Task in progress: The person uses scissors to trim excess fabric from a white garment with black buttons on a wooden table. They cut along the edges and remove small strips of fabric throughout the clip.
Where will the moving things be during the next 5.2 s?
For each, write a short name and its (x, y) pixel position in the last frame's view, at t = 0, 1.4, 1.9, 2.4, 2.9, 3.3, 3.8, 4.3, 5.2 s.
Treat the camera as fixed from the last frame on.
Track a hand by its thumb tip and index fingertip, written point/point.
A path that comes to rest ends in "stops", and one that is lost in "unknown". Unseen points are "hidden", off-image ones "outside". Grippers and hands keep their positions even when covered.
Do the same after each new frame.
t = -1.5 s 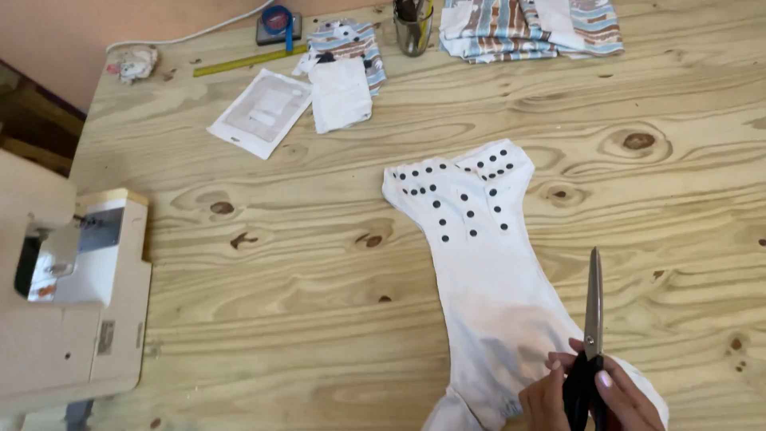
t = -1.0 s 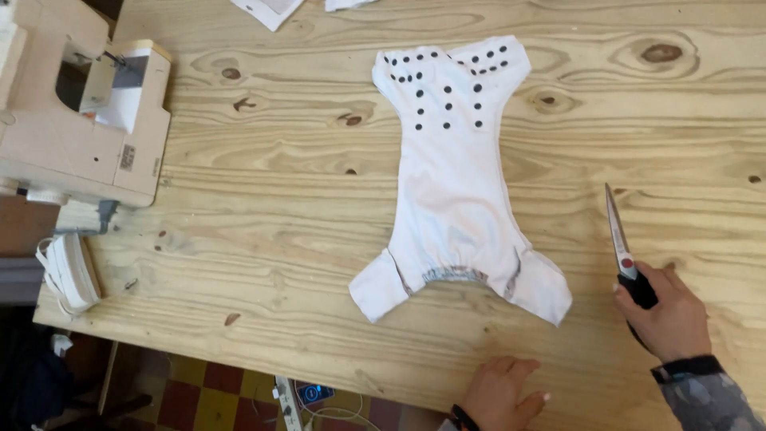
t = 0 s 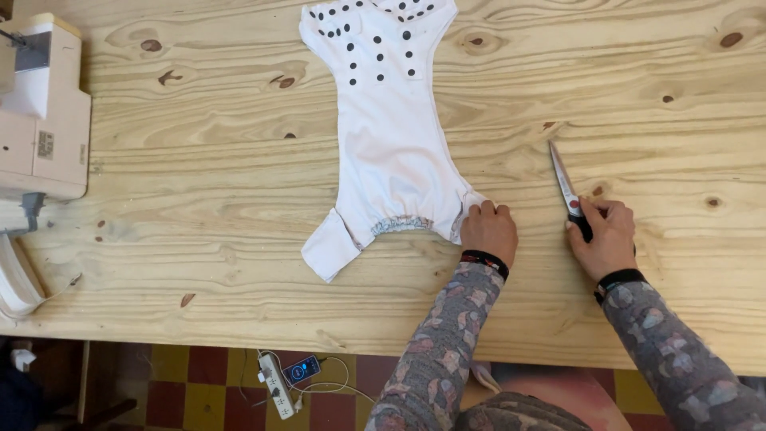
black-handled scissors: (576, 208) (579, 231) (578, 249) (589, 255) (601, 258) (596, 282) (578, 277) (571, 267) (563, 257)
white garment with black buttons: (388, 127) (388, 127) (388, 127) (388, 127) (388, 127) (388, 127) (387, 139) (385, 146) (382, 146)
left hand: (503, 222)/(501, 218) (594, 243)/(595, 242) (595, 263)/(603, 256) (606, 273)/(610, 261) (573, 264)/(571, 259) (506, 243)/(505, 233) (510, 243)/(510, 233) (493, 227)/(499, 237) (508, 224)/(505, 238)
right hand: (572, 225)/(582, 198) (605, 279)/(598, 239) (633, 282)/(600, 258) (647, 295)/(581, 257) (631, 291)/(586, 269) (616, 318)/(598, 304) (596, 309)/(579, 298) (588, 292)/(571, 291) (583, 284)/(566, 279)

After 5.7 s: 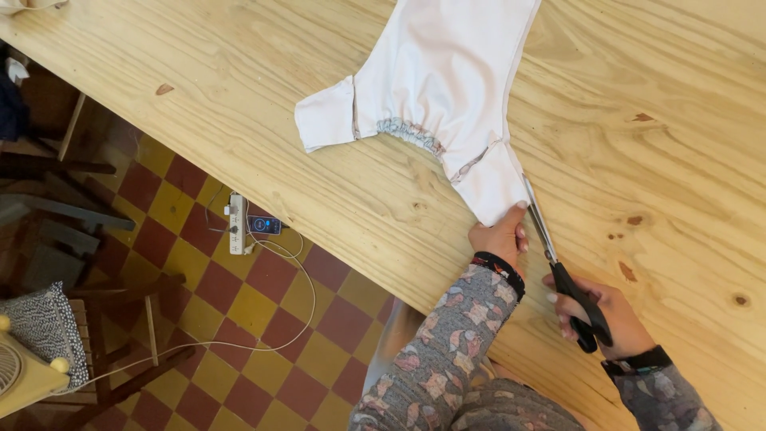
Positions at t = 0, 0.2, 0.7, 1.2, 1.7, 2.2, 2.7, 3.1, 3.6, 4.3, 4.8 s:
black-handled scissors: (554, 262) (555, 262) (554, 261) (555, 260) (555, 261) (556, 263) (555, 269) (560, 277) (553, 264) stops
left hand: (525, 201)/(512, 211) (525, 201)/(511, 210) (524, 200)/(510, 211) (524, 200)/(515, 213) (524, 200)/(514, 211) (505, 231)/(506, 227) (516, 192)/(520, 196) (518, 196)/(521, 191) (521, 200)/(525, 203) stops
right hand: (551, 297)/(542, 283) (552, 298)/(542, 284) (551, 297)/(542, 283) (551, 297)/(542, 284) (551, 296)/(542, 285) (553, 297)/(545, 287) (549, 300)/(544, 292) (564, 306)/(546, 297) (550, 293)/(540, 286) stops

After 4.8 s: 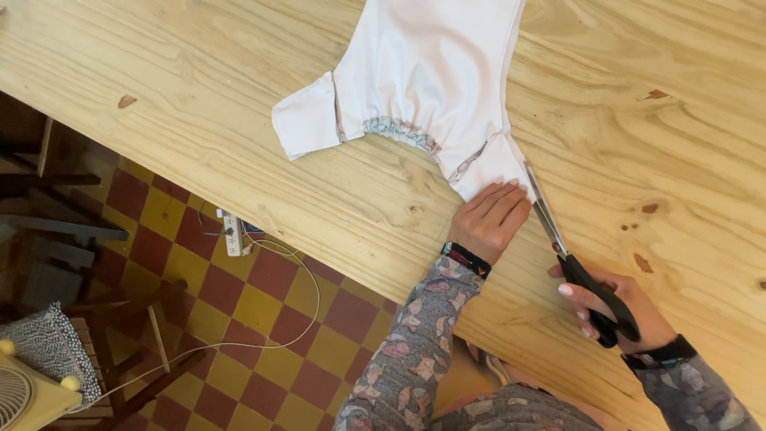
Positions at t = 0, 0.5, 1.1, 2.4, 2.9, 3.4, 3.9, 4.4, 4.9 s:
black-handled scissors: (563, 254) (562, 255) (563, 256) (561, 242) (561, 243) (551, 237) (546, 234) stops
white garment with black buttons: (433, 35) (431, 37) (431, 40) (427, 47) (431, 37) (438, 27) (434, 30) (436, 30) (440, 17)
left hand: (523, 197)/(527, 204) (523, 195)/(527, 205) (521, 195)/(527, 203) (521, 194)/(527, 199) (499, 192)/(515, 164) (504, 191)/(517, 175) stops
right hand: (562, 287)/(550, 280) (557, 288)/(551, 281) (558, 294)/(553, 283) (554, 279)/(555, 273) (553, 283)/(553, 278) (547, 271)/(543, 270) (538, 268)/(539, 270) (540, 277)/(541, 271) (535, 269)/(540, 271)

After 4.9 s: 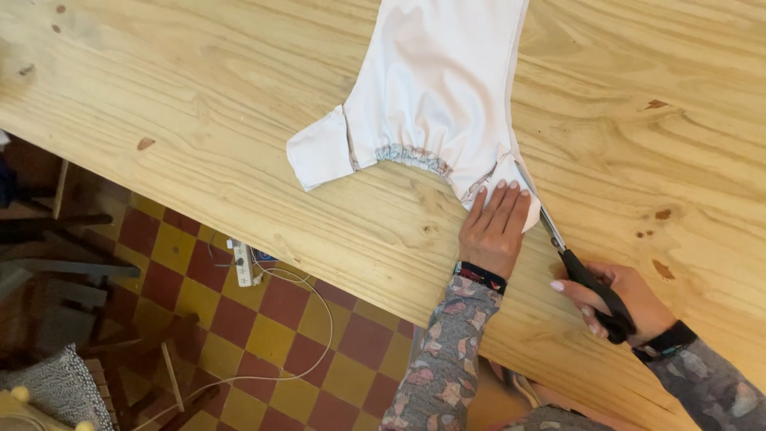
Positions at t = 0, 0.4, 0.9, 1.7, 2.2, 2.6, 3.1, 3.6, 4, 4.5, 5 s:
black-handled scissors: (560, 248) (556, 241) (549, 236) (552, 239) (543, 229) (531, 225) (525, 231) (525, 233) (519, 232) (513, 217) (517, 221)
white garment with black buttons: (443, 51) (447, 46) (442, 49) (445, 53) (444, 49) (440, 52) (435, 55) (439, 49) (445, 42) (449, 23) (448, 26)
left hand: (517, 204)/(527, 195) (520, 208)/(530, 198) (519, 206)/(526, 199) (504, 215)/(512, 177) (511, 222)/(518, 183) (508, 224)/(514, 183) (502, 224)/(508, 188) (501, 223)/(510, 185) (477, 216)/(500, 191) (485, 192)/(505, 180) (471, 192)/(502, 189)
right hand: (555, 284)/(559, 286) (551, 275)/(553, 279) (543, 274)/(546, 272) (549, 275)/(547, 271) (534, 260)/(534, 264) (518, 254)/(524, 262) (513, 269)/(523, 273) (508, 271)/(530, 282) (505, 264)/(508, 271) (495, 242)/(499, 243) (503, 251)/(500, 257)

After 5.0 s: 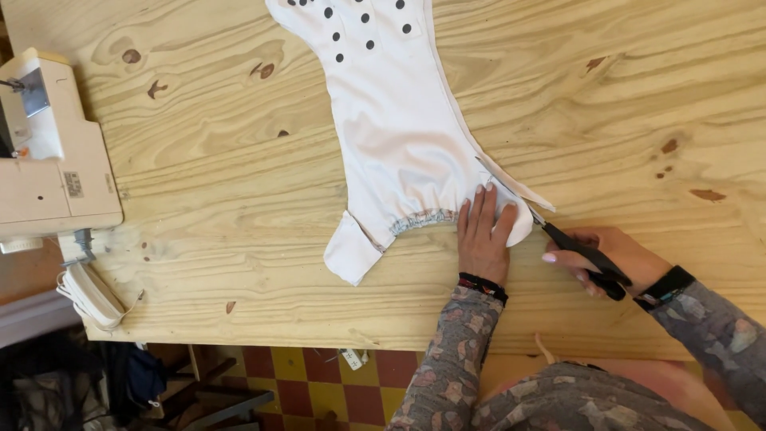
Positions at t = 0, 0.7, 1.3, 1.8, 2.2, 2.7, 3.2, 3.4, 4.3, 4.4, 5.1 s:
left hand: (488, 221)/(512, 207) (486, 223)/(512, 206) (488, 210)/(500, 212) (498, 213)/(499, 195) (498, 212)/(501, 206) (500, 214)/(501, 207) (501, 214)/(503, 212) (500, 214)/(502, 211) (498, 213)/(502, 211) (487, 212)/(500, 212) (503, 203)/(498, 199)
right hand: (545, 257)/(548, 261) (543, 260)/(549, 264) (552, 259)/(566, 266) (550, 252)/(589, 265) (545, 258)/(549, 261) (540, 260)/(553, 267) (539, 254)/(560, 261) (537, 254)/(568, 264) (534, 262)/(546, 267) (536, 259)/(542, 262) (530, 247)/(548, 257)

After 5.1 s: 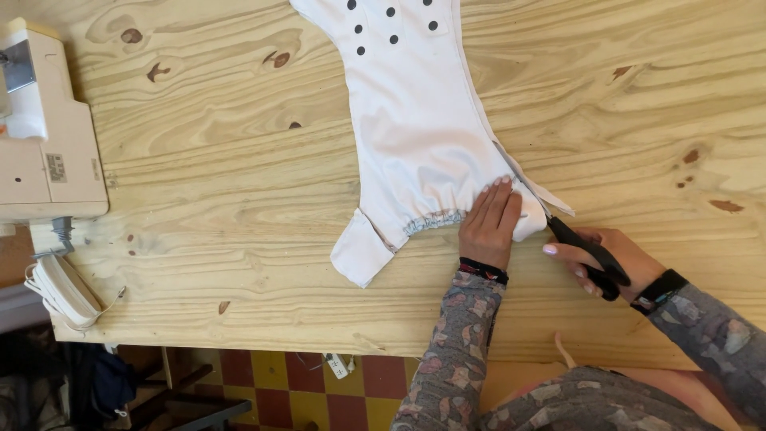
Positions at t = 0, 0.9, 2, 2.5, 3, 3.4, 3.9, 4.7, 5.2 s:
black-handled scissors: (551, 219) (548, 222) (548, 218) (549, 220) (550, 213) (550, 216) (547, 217) (538, 206) (531, 210)
left hand: (522, 201)/(517, 197) (524, 202)/(516, 195) (520, 197)/(517, 194) (514, 195)/(517, 194) (517, 195)/(517, 193) (515, 196)/(518, 195) (509, 197)/(513, 191) (484, 219)/(508, 184) (486, 214)/(508, 184)
right hand: (545, 247)/(563, 258) (543, 258)/(569, 265) (536, 247)/(544, 250) (536, 253)/(547, 255) (538, 234)/(552, 248) (537, 238)/(545, 244) (532, 240)/(545, 249) (529, 236)/(527, 237) (518, 232)/(526, 242)

